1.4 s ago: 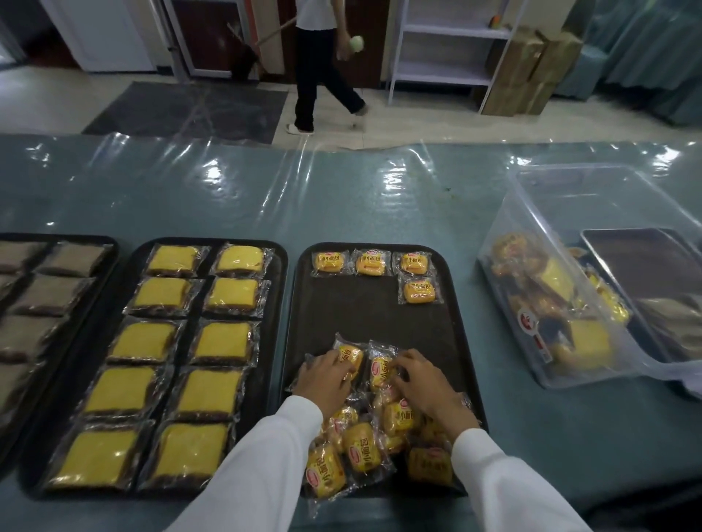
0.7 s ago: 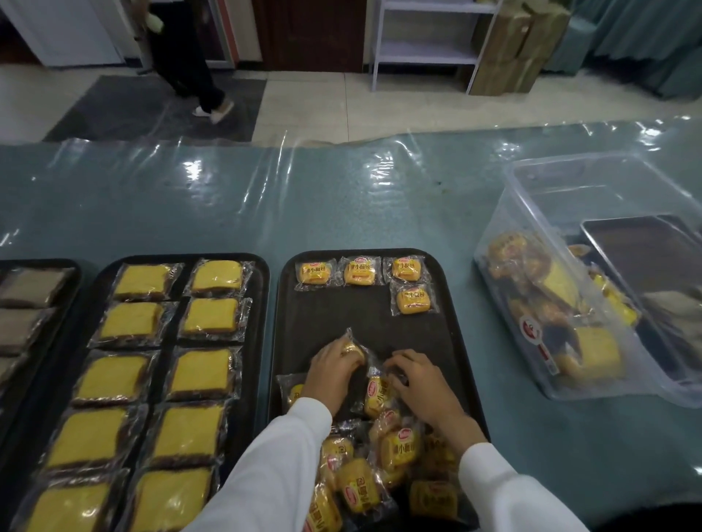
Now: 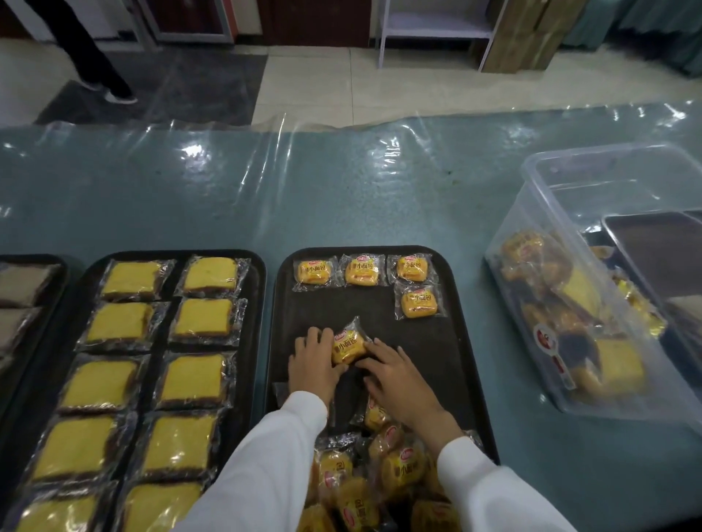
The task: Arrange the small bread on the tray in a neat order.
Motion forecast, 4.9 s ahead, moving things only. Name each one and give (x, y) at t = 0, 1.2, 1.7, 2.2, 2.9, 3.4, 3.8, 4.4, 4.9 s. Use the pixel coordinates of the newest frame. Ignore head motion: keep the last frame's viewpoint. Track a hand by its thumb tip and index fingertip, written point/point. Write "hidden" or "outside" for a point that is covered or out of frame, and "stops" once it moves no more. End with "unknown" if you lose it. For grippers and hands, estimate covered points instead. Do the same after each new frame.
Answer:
small wrapped yellow bread: (349, 347) (372, 302) stops
small wrapped yellow bread: (307, 407) (307, 407) (307, 407) (306, 412) (319, 384) (319, 384) (313, 367) (312, 322) (315, 300)
left hand: (345, 365)/(331, 341) (364, 317)/(357, 296) (321, 366)/(318, 354) (306, 428)/(296, 432) (318, 404)/(311, 373) (330, 410)/(300, 377) (310, 388)/(292, 364) (306, 343)/(292, 330) (307, 319)/(294, 305)
right hand: (368, 375)/(356, 359) (386, 338)/(381, 322) (365, 378)/(354, 371) (329, 415)/(328, 416) (330, 421)/(332, 414) (343, 392)/(338, 390) (338, 394)/(327, 382) (335, 351)/(326, 334) (337, 327)/(328, 311)

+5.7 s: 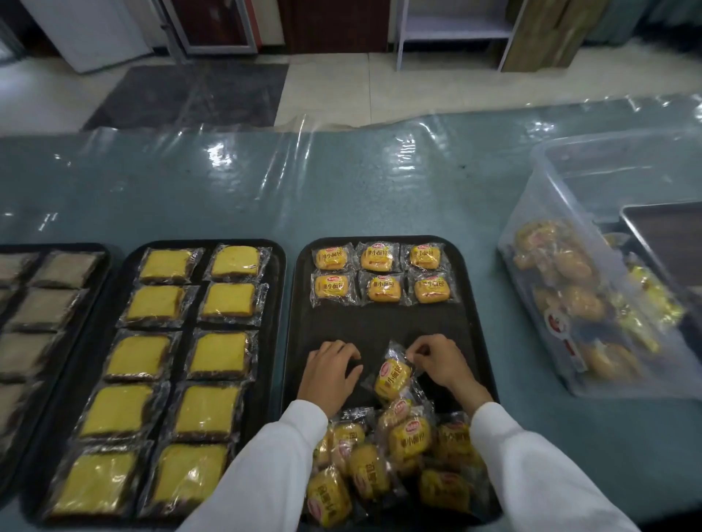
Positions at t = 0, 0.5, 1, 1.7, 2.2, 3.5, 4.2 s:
small wrapped yellow bread: (393, 376) (392, 364) (386, 342) (382, 321) stops
small wrapped yellow bread: (409, 437) (409, 437) (409, 437) (409, 437) (409, 437) (441, 363) (444, 344)
left hand: (361, 363)/(359, 356) (387, 384)/(371, 379) (377, 355)/(366, 352) (370, 335)/(360, 335) (365, 369)/(361, 374) (420, 378)/(420, 375) (429, 355)/(429, 350)
right hand: (410, 358)/(406, 357) (417, 375)/(416, 370) (406, 361)/(402, 349) (409, 345)/(408, 337) (424, 400)/(421, 402) (464, 370)/(466, 366) (462, 366)/(465, 351)

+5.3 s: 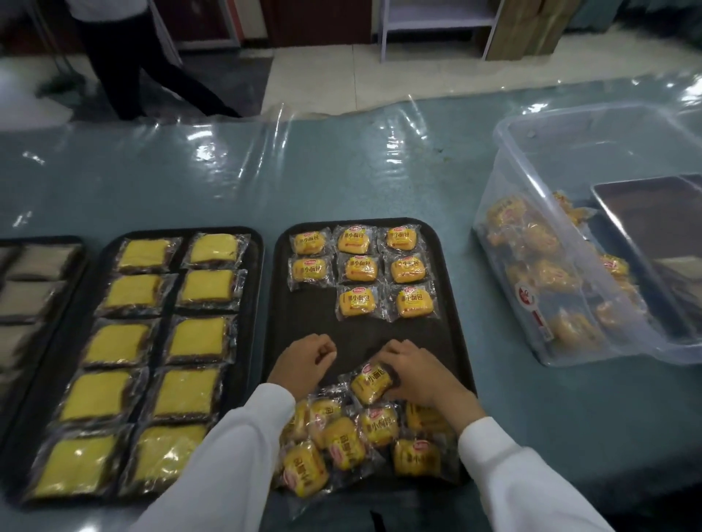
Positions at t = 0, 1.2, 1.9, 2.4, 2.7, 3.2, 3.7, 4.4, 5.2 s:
small wrapped yellow bread: (371, 383) (299, 351) (309, 310) stops
small wrapped yellow bread: (343, 442) (343, 442) (343, 442) (343, 442) (343, 442) (366, 411) (379, 394) (373, 369) (363, 336)
left hand: (333, 354)/(334, 356) (285, 367)/(280, 354) (294, 320)/(292, 310) (288, 331)/(283, 328) (288, 370)/(287, 373) (310, 404)/(311, 404) (388, 428)/(358, 406) (364, 379)/(356, 371) (352, 348)/(342, 343)
right hand: (386, 392)/(371, 357) (314, 368)/(311, 350) (325, 322)/(326, 304) (337, 341)/(332, 332) (342, 399)/(343, 396) (388, 388)/(387, 385) (405, 390)/(405, 390) (383, 383)/(386, 373) (376, 349)/(379, 341)

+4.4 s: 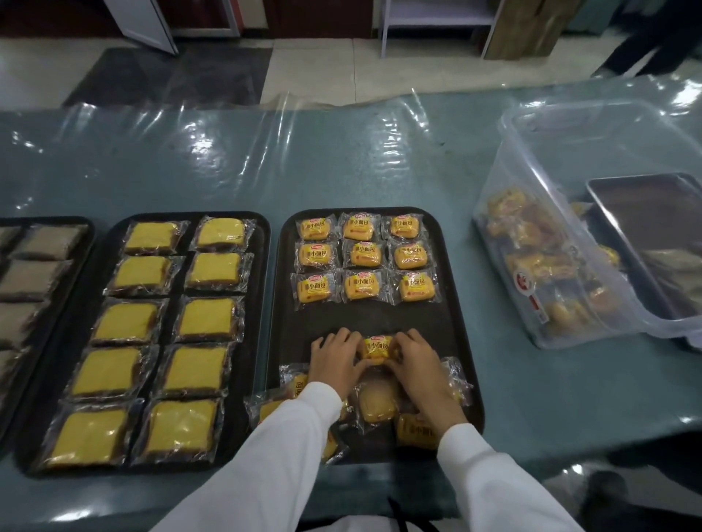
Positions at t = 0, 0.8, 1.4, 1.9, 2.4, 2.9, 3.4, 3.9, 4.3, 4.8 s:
small wrapped yellow bread: (377, 349) (367, 318) stops
small wrapped yellow bread: hidden hidden (429, 387) (427, 361) (423, 347) (424, 340) (421, 324) stops
left hand: (369, 357)/(361, 350) (357, 329)/(348, 324) (407, 366)/(399, 363) (401, 362)/(401, 353) (414, 366)/(409, 337) (415, 354)/(413, 329) (411, 335)/(410, 312) (362, 345)/(371, 324) (361, 343)/(371, 325) (305, 362)/(312, 351)
right hand: (387, 361)/(390, 352) (381, 330)/(383, 322) (455, 363)/(468, 369) (461, 356)/(458, 355) (453, 344)/(451, 345) (437, 358)/(441, 342) (434, 341)/(439, 326) (424, 347)/(416, 330) (419, 345)/(415, 325) (374, 363)/(368, 351)

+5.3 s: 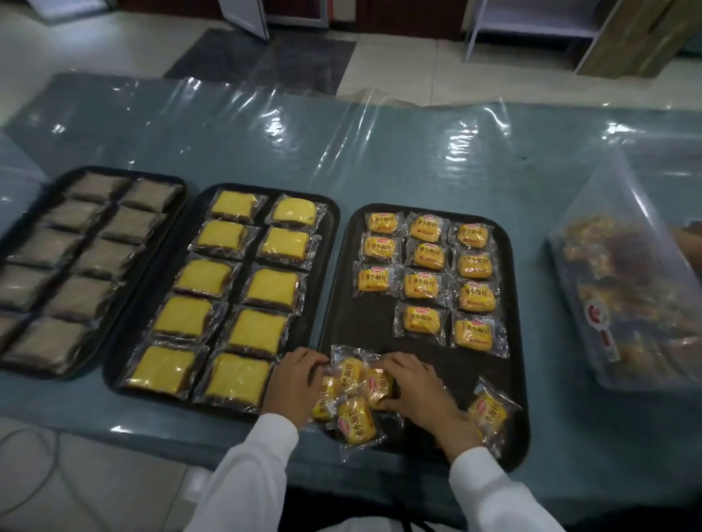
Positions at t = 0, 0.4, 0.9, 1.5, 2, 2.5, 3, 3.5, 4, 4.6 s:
small wrapped yellow bread: (378, 384) (379, 377) (385, 360) (376, 345) (362, 326) (370, 314) stops
small wrapped yellow bread: (350, 373) (350, 373) (353, 368) (351, 369) (349, 371) (349, 371) (349, 371) (349, 371) (347, 370) (345, 359)
small wrapped yellow bread: (325, 397) (322, 398) (324, 400) (324, 400) (324, 400) (324, 400) (324, 400) (324, 400) (324, 400) (315, 387)
left hand: (318, 367)/(325, 359) (318, 359)/(327, 350) (358, 359)/(361, 342) (368, 373)/(365, 327) (351, 342)/(353, 320) (361, 333)/(361, 310) (361, 325)/(359, 303) (350, 334)/(352, 322) (332, 358)/(336, 349) (383, 380)/(389, 367)
right hand: (379, 402)/(373, 361) (383, 392)/(389, 354) (389, 368)/(408, 353) (380, 358)/(387, 358) (376, 354)/(379, 338) (386, 340)/(388, 329) (385, 334)/(386, 324) (395, 368)/(394, 358) (344, 425)/(360, 390) (425, 403)/(429, 392)

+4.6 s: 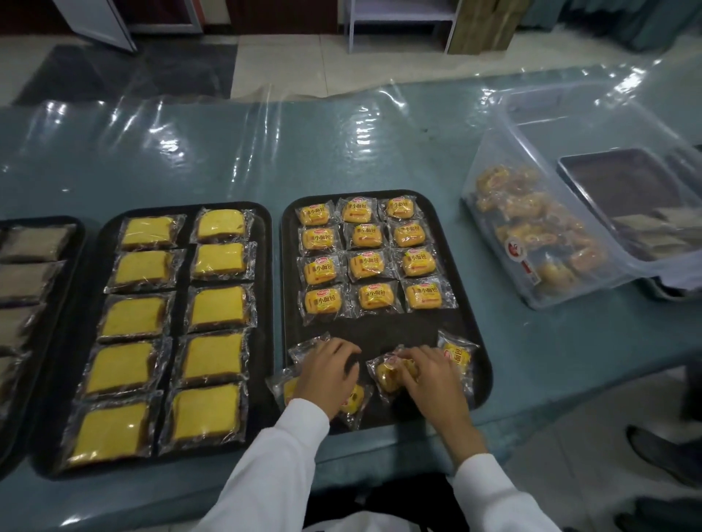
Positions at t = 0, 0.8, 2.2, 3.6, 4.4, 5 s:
small wrapped yellow bread: (394, 373) (401, 346) (386, 332) stops
small wrapped yellow bread: (436, 385) (436, 385) (418, 393) (399, 383) stops
small wrapped yellow bread: (456, 355) (456, 355) (456, 355) (451, 363) (446, 349) (437, 330)
small wrapped yellow bread: (350, 397) (298, 394) stops
small wrapped yellow bread: (292, 390) (336, 388) (336, 388) hidden hidden hidden
left hand: (357, 361)/(359, 347) (391, 369)/(387, 342) (394, 384)/(393, 366) (414, 386)/(415, 333) (402, 395)/(406, 345) (402, 391)/(398, 340)
right hand: (400, 369)/(400, 358) (412, 366)/(410, 354) (435, 380)/(430, 364) (449, 393)/(445, 352) (440, 378)/(445, 352) (429, 352)/(437, 328)

